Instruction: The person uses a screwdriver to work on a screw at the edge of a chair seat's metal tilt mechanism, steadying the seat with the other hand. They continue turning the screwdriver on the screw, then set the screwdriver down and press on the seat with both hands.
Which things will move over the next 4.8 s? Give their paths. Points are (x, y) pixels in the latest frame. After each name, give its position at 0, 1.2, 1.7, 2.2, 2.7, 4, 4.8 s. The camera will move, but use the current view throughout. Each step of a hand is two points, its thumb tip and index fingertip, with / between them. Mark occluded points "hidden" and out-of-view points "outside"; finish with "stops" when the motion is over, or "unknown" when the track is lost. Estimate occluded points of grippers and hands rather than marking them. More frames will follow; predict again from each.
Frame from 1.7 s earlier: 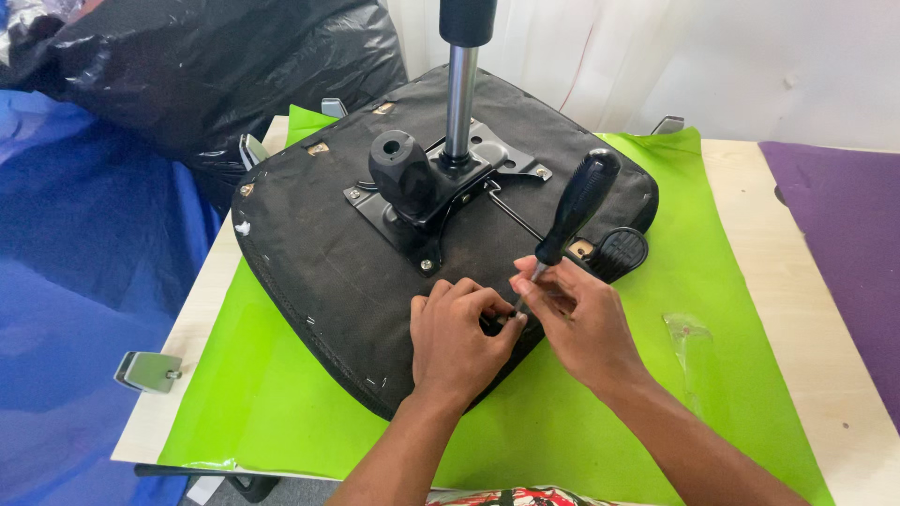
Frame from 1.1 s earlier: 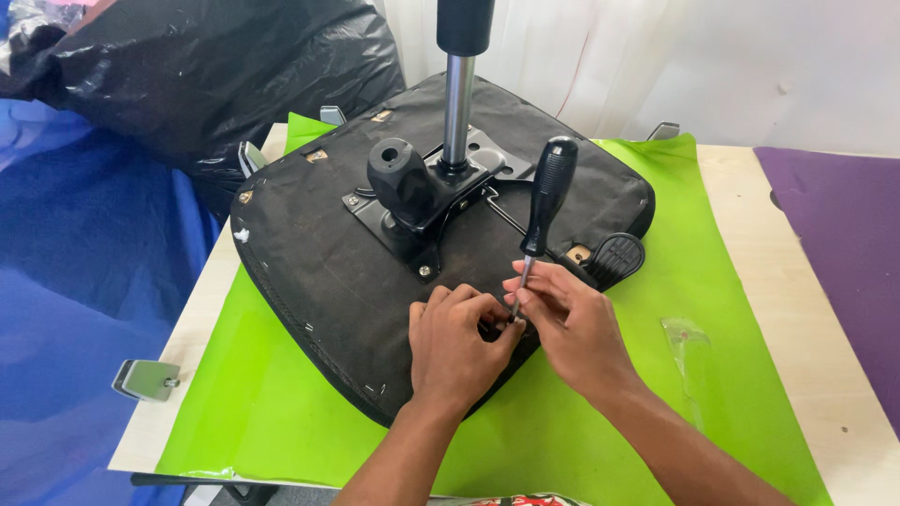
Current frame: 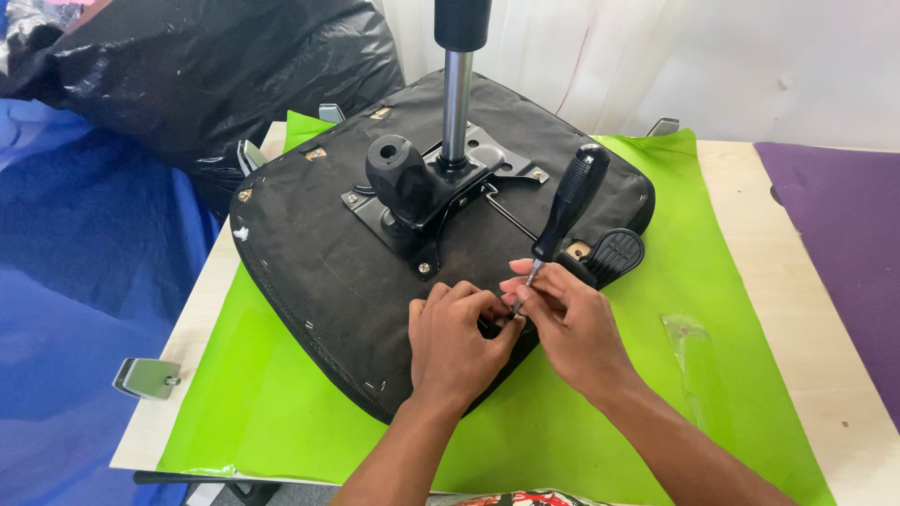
black-handled screwdriver: (557, 228) (537, 228) (545, 226) (543, 224) (539, 225) (562, 235) (549, 232)
right hand: (519, 290)/(514, 272) (513, 290)/(512, 279) (515, 288)/(513, 274) (517, 290)/(516, 272) (515, 293)/(510, 275) (514, 295)/(526, 290) (505, 292)/(526, 294)

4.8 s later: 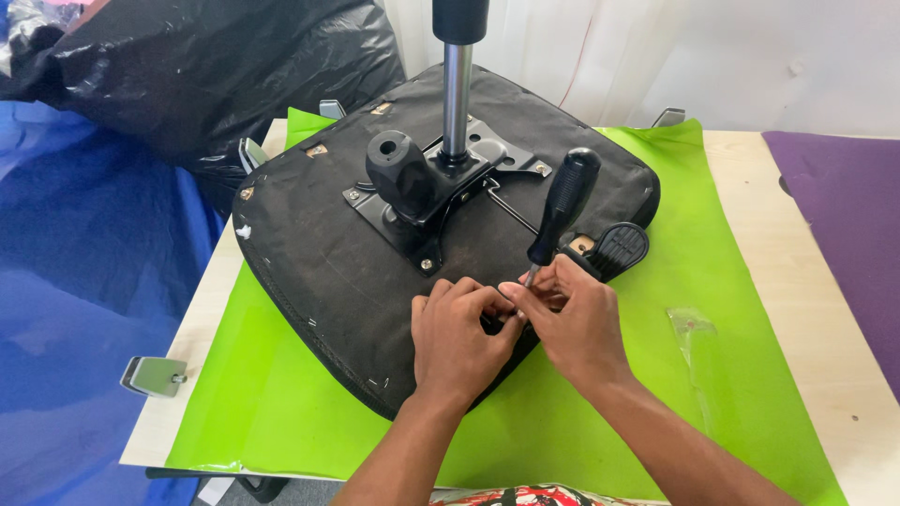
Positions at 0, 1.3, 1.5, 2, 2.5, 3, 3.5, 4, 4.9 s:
right hand: (509, 287)/(529, 289) (514, 286)/(521, 283) (521, 285)/(516, 271) (515, 288)/(516, 272) (511, 294)/(526, 290) (513, 293)/(534, 291) (514, 295)/(537, 297) (513, 295)/(530, 293) (521, 289)/(524, 279)

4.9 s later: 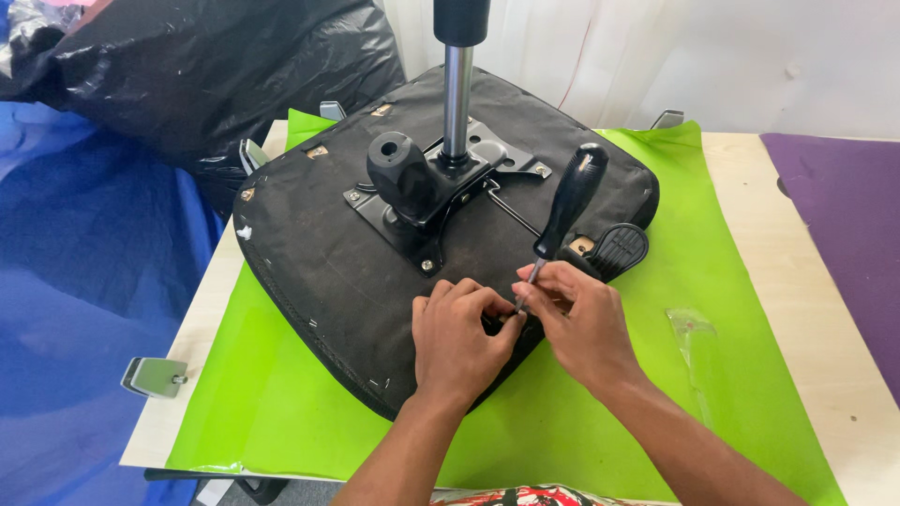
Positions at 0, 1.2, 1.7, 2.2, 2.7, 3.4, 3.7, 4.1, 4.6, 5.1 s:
black-handled screwdriver: (558, 224) (534, 225) (548, 232) (537, 224) (533, 227) (541, 227) (546, 230) (548, 224) (552, 226) (555, 233)
right hand: (521, 290)/(524, 280) (517, 290)/(519, 280) (510, 293)/(517, 274) (532, 226)/(581, 143) (518, 233)/(562, 137) (528, 232)/(574, 142) (518, 239)/(576, 153) (534, 231)/(584, 145) (535, 230)/(596, 139) (533, 235)/(582, 148)

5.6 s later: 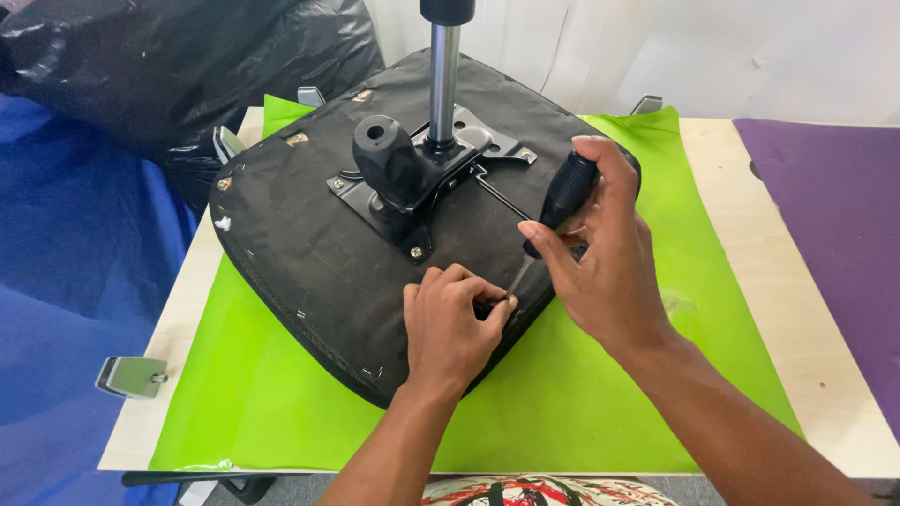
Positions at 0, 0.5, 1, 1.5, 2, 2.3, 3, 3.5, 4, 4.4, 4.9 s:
black-handled screwdriver: (547, 224) (545, 222) (571, 222) (713, 216) (697, 204) (690, 187) (641, 150) (628, 153) stops
small metal screw: (508, 297) (501, 299) (479, 297) (486, 266) (536, 218) hidden hidden hidden hidden (565, 231) (564, 233)
left hand: (511, 302)/(501, 300) (509, 312)/(498, 293) (480, 302)/(486, 288) (491, 264)/(485, 261) (538, 225)/(541, 210) (538, 238)/(543, 224) (546, 247)/(548, 226) (552, 251)/(551, 225) (560, 242)/(568, 207) (518, 268)/(511, 259) (540, 278)/(545, 258)
right hand: (529, 225)/(585, 141) (532, 234)/(582, 142) (554, 224)/(627, 134) (705, 205)/(806, 119) (685, 194)/(771, 113) (676, 178)/(766, 91) (615, 145)/(704, 72) (605, 152)/(685, 71) (606, 156)/(681, 77) (618, 159)/(683, 76) (610, 159)/(687, 74)

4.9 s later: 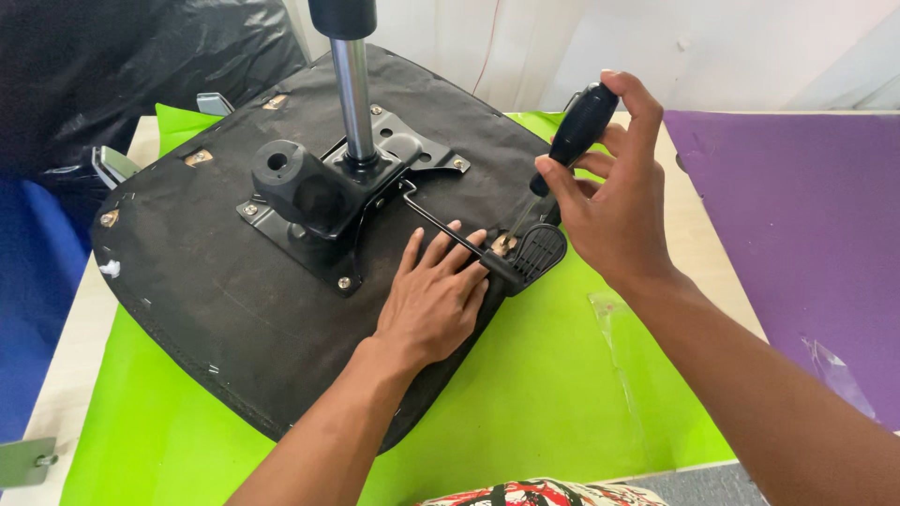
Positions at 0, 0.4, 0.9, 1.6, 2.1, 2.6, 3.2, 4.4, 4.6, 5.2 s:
left hand: (485, 284)/(489, 261) (499, 276)/(511, 245) stops
right hand: (544, 163)/(612, 77) (541, 160)/(614, 63) (542, 160)/(605, 59) (545, 165)/(611, 64) (543, 163)/(606, 79) (560, 166)/(610, 76) (540, 164)/(593, 79) (535, 178)/(583, 101) (537, 164)/(577, 80) (538, 153)/(582, 82)

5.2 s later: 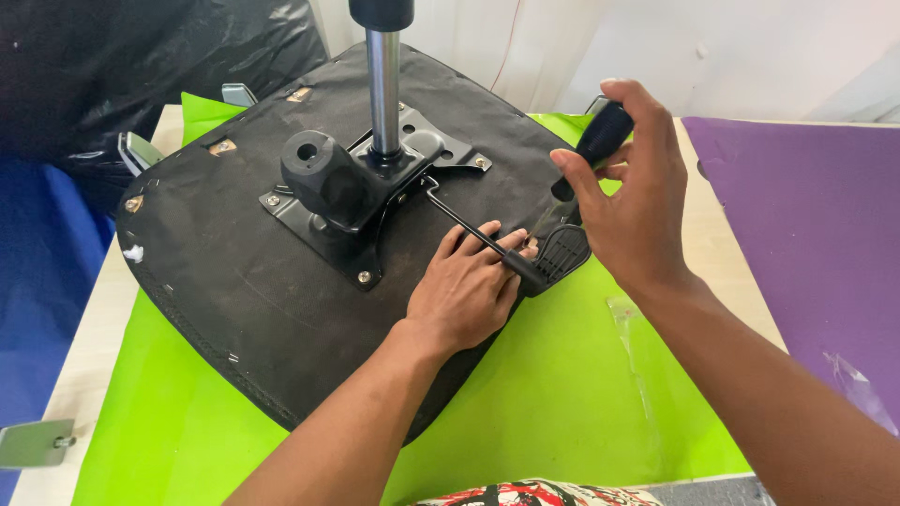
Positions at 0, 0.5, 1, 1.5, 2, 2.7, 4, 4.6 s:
black-handled screwdriver: (579, 167) (570, 169) (562, 164) (563, 164) (574, 168) (560, 170) (580, 172) (569, 175)
right hand: (562, 154)/(611, 84) (550, 159)/(589, 79) (565, 151)/(594, 72) (560, 146)/(588, 76) (558, 150)/(601, 85) (547, 157)/(573, 90) (568, 156)/(612, 86) (573, 178)/(612, 105)

